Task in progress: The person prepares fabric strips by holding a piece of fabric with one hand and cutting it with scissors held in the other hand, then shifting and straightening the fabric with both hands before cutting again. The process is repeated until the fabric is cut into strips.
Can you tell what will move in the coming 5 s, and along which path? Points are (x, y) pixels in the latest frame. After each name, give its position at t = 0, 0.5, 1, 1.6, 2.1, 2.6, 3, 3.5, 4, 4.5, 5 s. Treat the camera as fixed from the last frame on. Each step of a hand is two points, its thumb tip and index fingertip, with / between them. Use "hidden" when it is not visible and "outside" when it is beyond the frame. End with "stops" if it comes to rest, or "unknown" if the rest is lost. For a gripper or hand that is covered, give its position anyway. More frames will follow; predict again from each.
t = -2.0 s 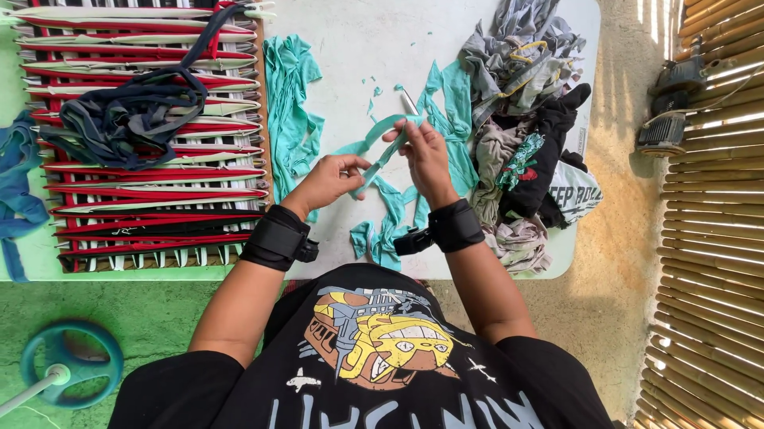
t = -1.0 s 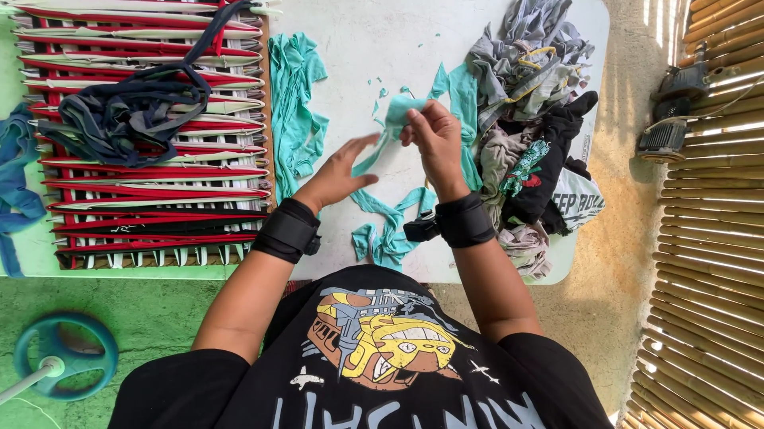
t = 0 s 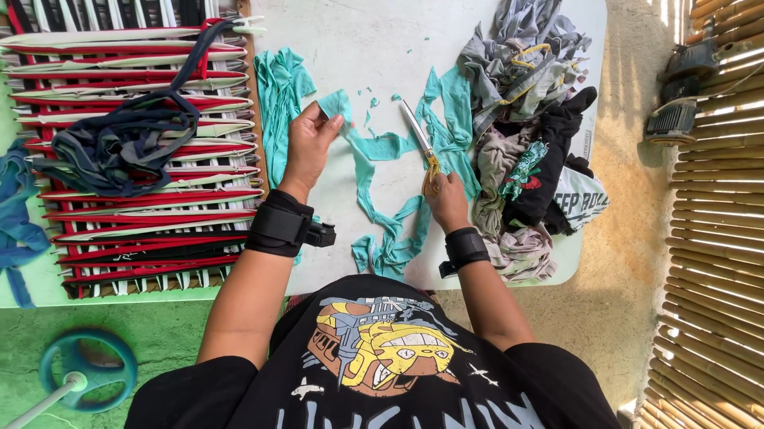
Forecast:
gold-handled scissors: (424, 145) (426, 150) (431, 143) (376, 144) (377, 141) (405, 136) (427, 99) (408, 111) (407, 109) (403, 115) (380, 161)
long turquoise fabric strip: (363, 161) (359, 165) (356, 167) (365, 169) (370, 167) (374, 166) (395, 167) (375, 162) (374, 162) (375, 148) (361, 161)
left hand: (341, 117)/(345, 107) (318, 110)/(320, 105) (342, 117)/(338, 104) (360, 123)/(349, 94) (362, 123)/(347, 92) (366, 134)/(370, 127) (391, 181)/(395, 185) (368, 142)/(379, 120) (375, 147)/(390, 123) (361, 135)/(367, 128) (360, 131)/(359, 124)
right hand: (429, 193)/(434, 183) (437, 192)/(443, 174) (423, 188)/(438, 153) (383, 207)/(383, 157) (381, 195)/(384, 158) (397, 184)/(405, 144) (403, 143)/(427, 104) (392, 159)/(408, 121) (382, 160)/(406, 121) (385, 165)/(405, 125) (378, 212)/(388, 171)

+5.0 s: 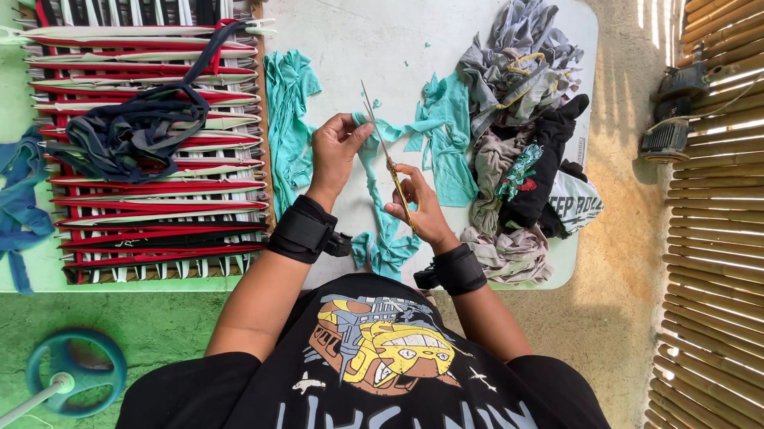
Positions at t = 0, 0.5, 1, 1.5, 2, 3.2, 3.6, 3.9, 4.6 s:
gold-handled scissors: (388, 157) (387, 158) (420, 142) (463, 164) stops
long turquoise fabric strip: (369, 157) (367, 159) (362, 150) (344, 169) (355, 180) (364, 172) (382, 171) (379, 173) (395, 160)
left hand: (370, 128)/(369, 122) (370, 126)/(369, 124) (357, 139)/(365, 108) (318, 171)/(318, 180) (347, 200)/(370, 169) (333, 109)/(336, 89) (370, 188)/(398, 159) (358, 190)/(384, 159) (388, 171)/(378, 162)
right hand: (383, 208)/(394, 169) (383, 207)/(394, 172) (406, 185)/(419, 162) (449, 195)/(466, 172) (450, 201)/(456, 182) (395, 243)/(402, 236) (417, 157)/(401, 163) (398, 163)/(396, 159) (402, 175)/(411, 165)

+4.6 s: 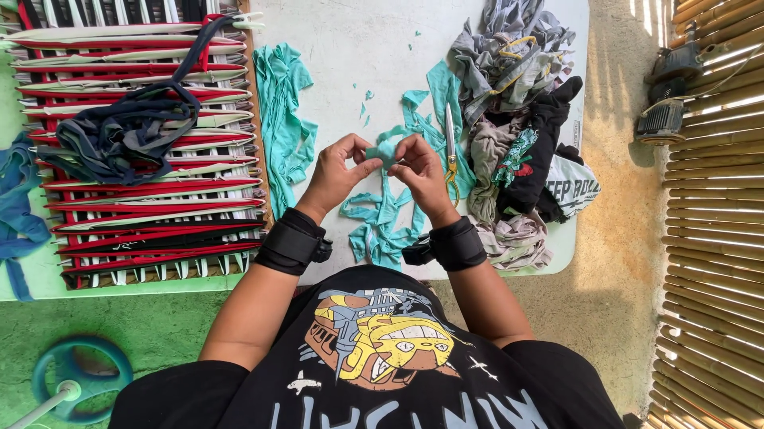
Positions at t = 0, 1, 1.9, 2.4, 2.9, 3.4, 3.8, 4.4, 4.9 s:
gold-handled scissors: (451, 156) (451, 159) (450, 164) (379, 152) (382, 148) (410, 140) (420, 92) (419, 93) (389, 151)
long turquoise fabric strip: (386, 153) (378, 138) (372, 132) (360, 124) (362, 128) (375, 135) (386, 158) (386, 155) (377, 137)
left hand: (379, 164)/(368, 156) (351, 141)/(358, 135) (350, 119)/(351, 113) (353, 104)/(352, 101) (356, 109)/(355, 108) (366, 123)/(372, 112) (385, 157)/(390, 135) (383, 146)/(381, 145) (359, 121)/(359, 117)
right hand: (393, 168)/(402, 157) (438, 185)/(444, 176) (443, 202)/(454, 175) (388, 209)/(388, 164) (383, 201)/(392, 158) (405, 191)/(412, 151) (393, 146)/(412, 103) (391, 143)/(414, 101) (386, 203)/(395, 159)

